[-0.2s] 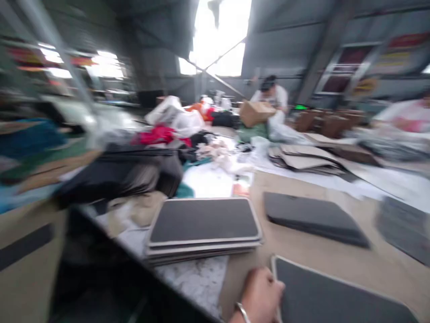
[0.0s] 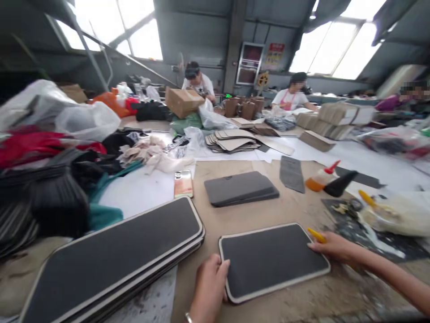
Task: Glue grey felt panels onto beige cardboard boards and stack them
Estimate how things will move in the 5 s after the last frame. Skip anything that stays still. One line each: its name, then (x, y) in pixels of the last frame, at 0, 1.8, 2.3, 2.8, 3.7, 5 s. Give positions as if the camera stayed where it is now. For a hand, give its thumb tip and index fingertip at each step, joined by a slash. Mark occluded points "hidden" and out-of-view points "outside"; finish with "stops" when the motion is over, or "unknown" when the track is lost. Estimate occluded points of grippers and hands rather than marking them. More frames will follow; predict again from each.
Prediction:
beige board with grey felt panel: (274, 260) (274, 245) (271, 254) (268, 265) (274, 259) (274, 260)
yellow-handled glue brush: (321, 239) (319, 244) (411, 213) (352, 246) (339, 255) (337, 256)
right hand: (306, 243)/(319, 251) (312, 253)/(316, 253) (393, 207)/(389, 221) (340, 244)/(339, 253) (313, 251)/(326, 261) (312, 252)/(328, 263)

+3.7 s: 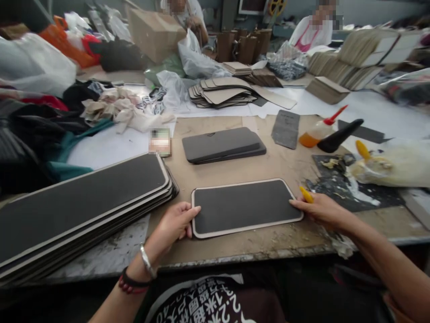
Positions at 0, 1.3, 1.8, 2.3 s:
beige board with grey felt panel: (245, 207) (245, 208) (250, 207) (110, 179)
yellow-handled glue brush: (313, 204) (311, 205) (318, 201) (222, 158)
left hand: (203, 206)/(195, 217) (205, 209)/(197, 217) (201, 209)/(195, 218) outside
right hand: (288, 200)/(299, 209) (287, 202)/(300, 211) (295, 203)/(312, 212) (189, 153)/(210, 160)

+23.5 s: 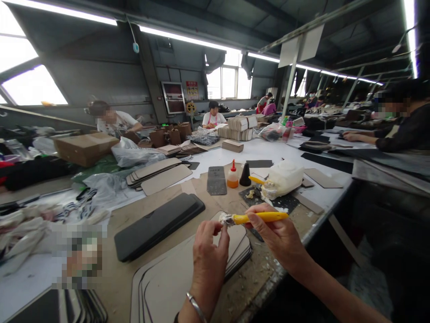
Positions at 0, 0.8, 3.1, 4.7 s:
yellow-handled glue brush: (251, 218) (279, 243) (275, 235) (273, 247)
left hand: (222, 226)/(224, 231) (256, 225)/(253, 230) (262, 221)/(263, 229) (261, 230)/(263, 235)
right hand: (250, 217)/(247, 218) (280, 246)/(274, 237) unknown

